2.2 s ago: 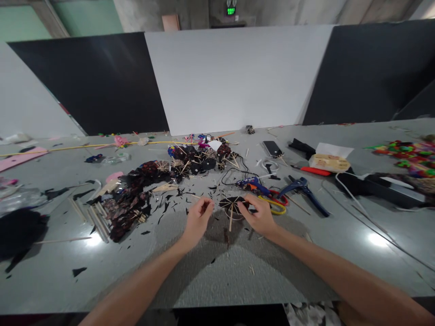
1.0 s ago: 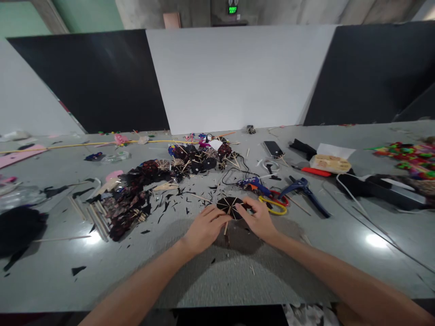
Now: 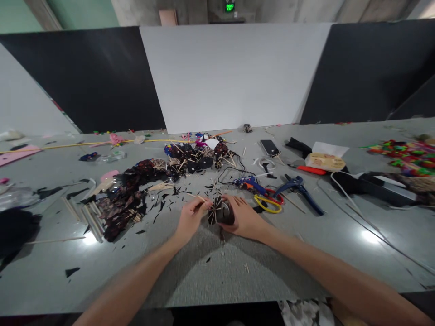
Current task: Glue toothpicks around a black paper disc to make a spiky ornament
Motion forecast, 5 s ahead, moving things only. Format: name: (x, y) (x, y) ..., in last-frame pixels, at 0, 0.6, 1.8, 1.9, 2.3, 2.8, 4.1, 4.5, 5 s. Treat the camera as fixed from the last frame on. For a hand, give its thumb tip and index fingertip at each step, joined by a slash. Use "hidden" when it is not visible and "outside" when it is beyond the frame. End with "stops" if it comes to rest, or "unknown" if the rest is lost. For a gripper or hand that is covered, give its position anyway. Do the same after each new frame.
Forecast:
left hand: (209, 201)/(210, 207) (214, 203)/(215, 207) (217, 204)/(218, 209) (217, 204)/(218, 208) (218, 204)/(220, 205) (214, 203)/(216, 200) (171, 180)/(171, 179) (162, 185)/(163, 182) (163, 187)/(164, 187)
right hand: (223, 223)/(220, 199) (225, 220)/(221, 196) (229, 219)/(220, 202) (229, 219)/(221, 201) (228, 218)/(221, 201) (228, 216)/(222, 200) (235, 204)/(230, 195) (235, 204)/(229, 198) (235, 204)/(229, 199)

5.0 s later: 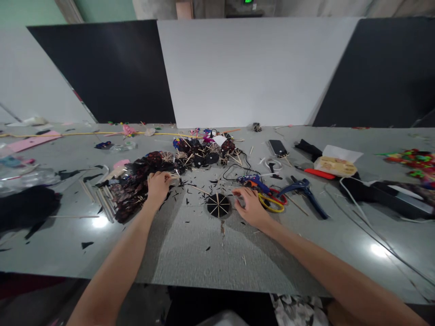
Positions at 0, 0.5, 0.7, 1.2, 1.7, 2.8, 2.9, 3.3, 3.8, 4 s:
bunch of toothpicks: (170, 177) (171, 179) (171, 180) (171, 178) (170, 176) (237, 228) (239, 230) stops
left hand: (170, 178)/(170, 178) (177, 180)/(170, 173) (178, 180)/(168, 171) (178, 177)/(171, 172) (174, 174)/(169, 170) (237, 225)/(235, 211) (238, 229)/(239, 216) (240, 233)/(242, 216) (239, 233)/(239, 211) (240, 233)/(238, 208)
right hand: (237, 200)/(233, 195) (237, 200)/(232, 196) (237, 200)/(232, 196) (237, 200)/(233, 196) (237, 200)/(232, 196) (254, 184)/(250, 180) (253, 184)/(249, 181) stops

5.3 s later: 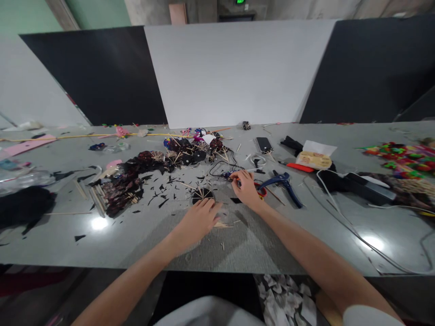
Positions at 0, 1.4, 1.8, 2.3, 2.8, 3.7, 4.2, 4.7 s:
bunch of toothpicks: (220, 222) (203, 211) stops
left hand: (219, 217)/(223, 205) (209, 205)/(214, 202) (203, 203)/(208, 200) (202, 199)/(205, 198) (189, 191)/(191, 192) (177, 189)/(188, 183) (219, 301)/(257, 293) (204, 206)/(208, 211)
right hand: (235, 181)/(232, 180) (231, 184)/(227, 188) (217, 212)/(219, 209) (219, 206)/(222, 208) (226, 203)/(227, 207) (224, 205)/(229, 210) (223, 205)/(227, 210) (223, 204)/(225, 209)

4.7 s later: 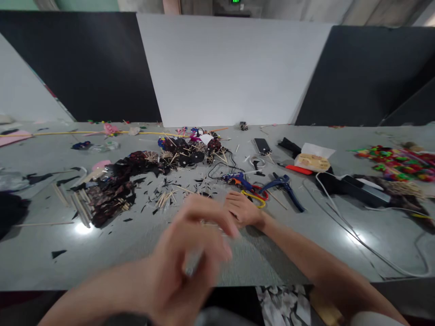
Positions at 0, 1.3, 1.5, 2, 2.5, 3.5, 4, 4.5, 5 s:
black paper disc with toothpick spokes: (202, 202) (202, 202) (202, 202) (203, 201) (203, 204) (201, 195) (202, 197) (202, 196) (201, 193)
left hand: (212, 222)/(219, 229) (209, 219)/(203, 221) (209, 219)/(203, 221) (207, 210)/(198, 216) (203, 198)/(203, 198) (193, 185)/(193, 190) stops
right hand: (223, 210)/(225, 215) (216, 219)/(218, 216) (214, 217)/(213, 214) (217, 216)/(214, 218) (237, 181)/(239, 178) (242, 185)/(250, 187) (247, 177)/(252, 180) (279, 183)/(289, 182) (282, 185)/(294, 191)

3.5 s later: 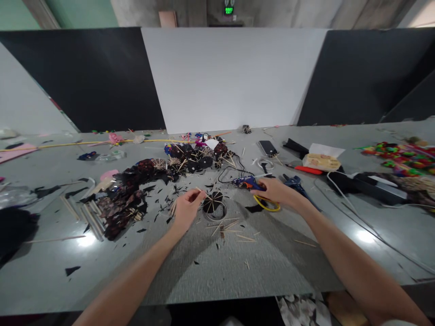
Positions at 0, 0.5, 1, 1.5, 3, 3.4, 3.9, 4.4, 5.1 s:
black paper disc with toothpick spokes: (213, 201) (214, 203) (214, 203) (213, 200) (215, 196) (219, 196) (220, 198) (223, 200) (226, 206)
blue-handled cutting pliers: (295, 184) (295, 184) (294, 186) (290, 184) (249, 179) (246, 194) (245, 196) (242, 197) (241, 199)
left hand: (205, 192)/(205, 197) (205, 193)/(205, 199) (206, 194)/(205, 200) (205, 192)/(204, 198) (205, 194)/(206, 196) (205, 194)/(207, 196) (207, 196)/(209, 199) (208, 197)/(210, 199) (212, 198)/(213, 203)
right hand: (252, 189)/(261, 191) (257, 180)/(262, 184) (289, 185)/(299, 183) (292, 187)/(306, 192) (247, 186)/(245, 182) (247, 200)/(246, 187) (245, 202)/(244, 187) (245, 201)/(244, 187) (245, 204)/(246, 193)

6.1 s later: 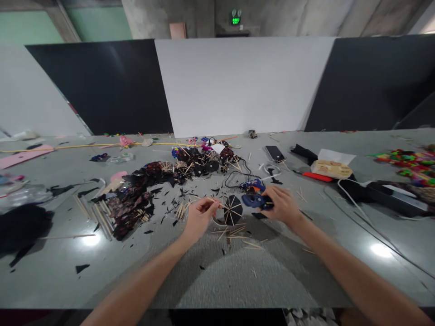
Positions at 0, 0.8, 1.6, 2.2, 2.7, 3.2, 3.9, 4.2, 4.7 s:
black paper disc with toothpick spokes: (232, 209) (226, 211) (224, 210) (223, 211) (223, 211) (223, 209) (226, 204) (234, 204) (236, 205)
blue-handled cutting pliers: (258, 201) (294, 187) (299, 192) stops
left hand: (220, 202)/(220, 206) (218, 203)/(217, 207) (216, 204)/(216, 209) (215, 203)/(215, 209) (215, 203)/(215, 209) (215, 203)/(216, 209) (217, 199)/(217, 204) (221, 204)/(221, 204) (225, 210)/(226, 208)
right hand: (256, 204)/(262, 199) (291, 192)/(307, 185) (270, 153)/(275, 148) (270, 156)/(283, 153) unknown

